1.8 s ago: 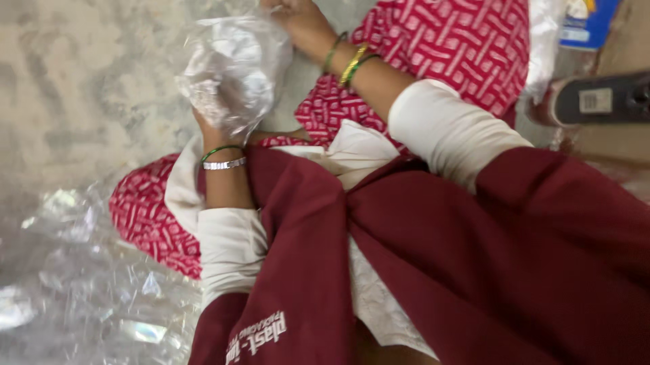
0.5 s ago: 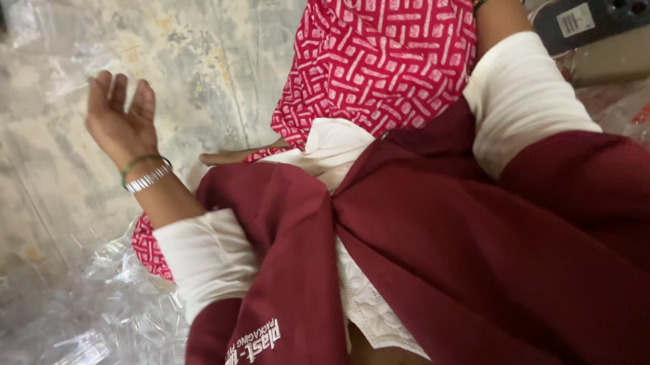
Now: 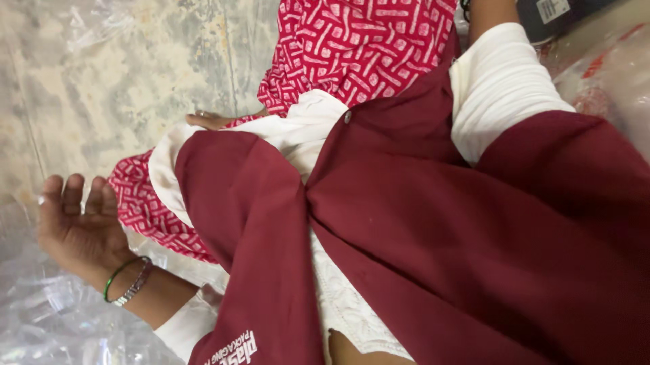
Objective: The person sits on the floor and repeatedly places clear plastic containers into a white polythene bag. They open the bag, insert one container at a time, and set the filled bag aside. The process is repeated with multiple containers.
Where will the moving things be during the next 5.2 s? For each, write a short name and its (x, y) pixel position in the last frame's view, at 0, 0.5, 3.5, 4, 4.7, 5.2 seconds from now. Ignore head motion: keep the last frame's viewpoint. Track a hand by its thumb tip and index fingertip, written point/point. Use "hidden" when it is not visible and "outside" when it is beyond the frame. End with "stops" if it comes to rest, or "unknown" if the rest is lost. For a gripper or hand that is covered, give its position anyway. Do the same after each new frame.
bundle of white polythene bags: hidden hidden hidden (218, 49) (157, 38) (236, 11)
left hand: (43, 195)/(57, 180) (83, 293)/(85, 272) unknown

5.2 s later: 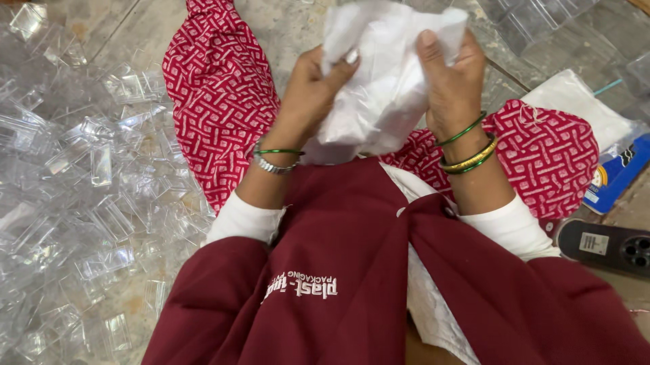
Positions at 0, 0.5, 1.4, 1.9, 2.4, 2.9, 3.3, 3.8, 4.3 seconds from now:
bundle of white polythene bags: (381, 79) (398, 55) (411, 30) (379, 57) (373, 88) (331, 90) (342, 98) (339, 92) (346, 102)
clear polythene bag: hidden hidden hidden hidden hidden hidden hidden (373, 70) (416, 29)
left hand: (357, 63)/(366, 54) (308, 34)/(330, 58) (375, 58)/(380, 31) (393, 100)/(392, 77) (393, 106)/(392, 75) (322, 40)/(336, 26) (353, 47)/(352, 34) (345, 38)/(334, 25) (366, 35)/(370, 33)
right hand: (422, 37)/(418, 24) (448, 43)/(441, 28) outside (415, 40)/(420, 46) (420, 41)/(408, 46) (345, 140)/(337, 124) (359, 62)/(367, 51) (411, 19)/(411, 11) outside

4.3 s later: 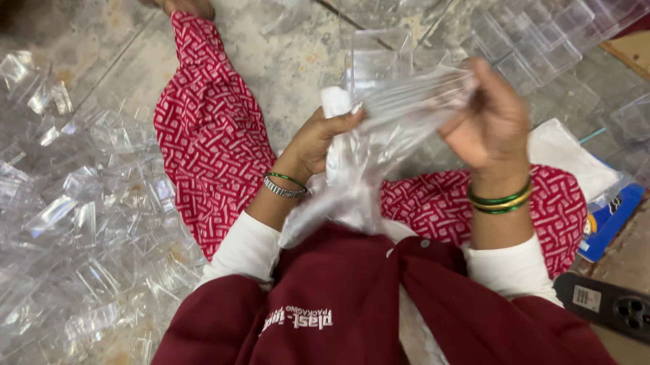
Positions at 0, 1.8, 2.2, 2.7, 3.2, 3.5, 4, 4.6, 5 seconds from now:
bundle of white polythene bags: (340, 172) (297, 117) (317, 146) (338, 168) (328, 172) (333, 169) (339, 139) (343, 165) (327, 192)
clear polythene bag: (406, 112) hidden hidden (247, 63) (247, 63) (247, 63) (247, 63) hidden hidden
clear polythene bag: hidden hidden hidden hidden (370, 162) (371, 156) (369, 82) (331, 82) (350, 209)
left hand: (358, 112)/(363, 107) (264, 62)/(262, 62) (311, 108)/(327, 87) (346, 131)/(336, 122) (355, 128)/(344, 120) (346, 111)/(346, 111) (331, 74)/(338, 67) (312, 94)/(316, 96) (333, 137)/(330, 147)
right hand: (476, 70)/(470, 83) (370, 132)/(366, 128) (336, 132)/(344, 119) (376, 131)/(389, 131) (399, 119)/(399, 115) (404, 114)/(398, 131) (412, 47)/(413, 36) (386, 69)/(378, 58) (381, 121)/(361, 132)

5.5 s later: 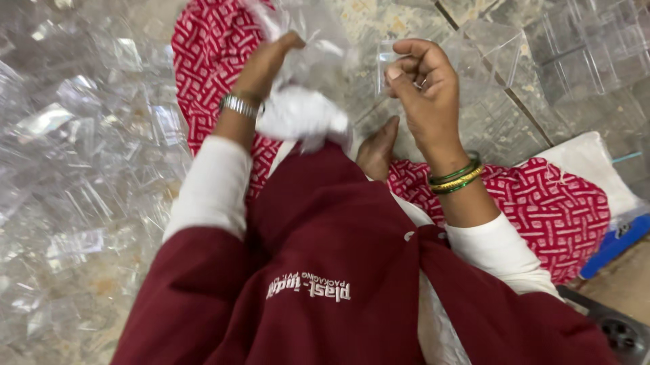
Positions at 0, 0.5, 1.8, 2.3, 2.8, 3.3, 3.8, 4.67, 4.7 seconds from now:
bundle of white polythene bags: (303, 114) hidden (384, 150) (372, 152) (374, 136) (379, 144) (371, 137) (357, 169) (355, 167)
clear polythene bag: (310, 39) hidden (305, 23) (305, 23) (305, 23) (305, 23) (305, 23) hidden hidden
clear polythene bag: hidden hidden hidden (388, 97) (358, 67) (377, 64) (380, 50) (315, 19) (315, 19)
right hand: (392, 75)/(397, 53) (407, 86)/(417, 70) (433, 96)/(415, 111) (423, 70)/(411, 78) (444, 15)/(455, 14) (434, 33)/(436, 26) (428, 41)/(421, 29) (386, 96)/(381, 106) (388, 95)/(385, 101)

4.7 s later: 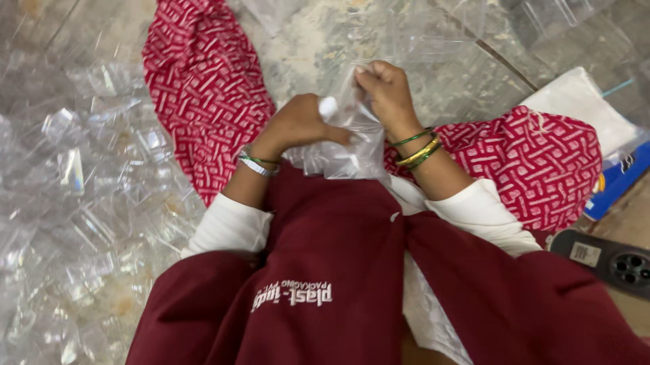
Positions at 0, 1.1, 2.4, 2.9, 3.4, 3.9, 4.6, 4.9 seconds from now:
bundle of white polythene bags: (340, 147) (345, 89) (378, 111) (384, 117) (333, 125) (370, 120) (310, 82) (330, 93)
clear polythene bag: hidden hidden (443, 12) (449, 20) (402, 86) (312, 20) outside outside
left hand: (340, 129)/(325, 124) (361, 50)/(357, 41) (396, 2)/(400, 7) (398, 17)/(401, 23) (339, 66)/(342, 69) (308, 73)/(321, 99) (319, 22)/(303, 1) (350, 38)/(335, 37)
right hand: (358, 69)/(356, 75) (376, 70)/(383, 53) outside (492, 1)/outside (394, 64)/(390, 69) outside (345, 29)/(344, 25) (370, 53)/(373, 42)

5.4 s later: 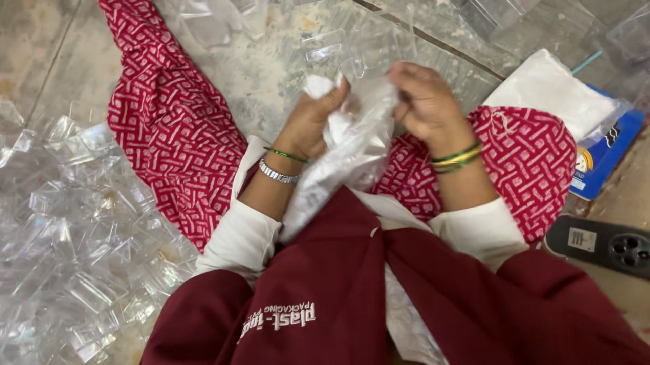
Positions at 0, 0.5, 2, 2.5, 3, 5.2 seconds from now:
bundle of white polythene bags: (340, 137) (375, 151) (363, 135) (374, 135) (380, 155) hidden
clear polythene bag: (368, 117) (341, 123) (318, 55) (343, 40) (371, 43) (275, 28)
left hand: (339, 74)/(352, 80) (331, 54)/(350, 59) (351, 36)/(358, 57) (356, 36)/(358, 62) (365, 81)/(371, 79) unknown
right hand: (393, 65)/(385, 80) (455, 20)/(441, 36) (423, 19)/(417, 28) (429, 24)/(430, 21) outside (350, 67)/(349, 64)

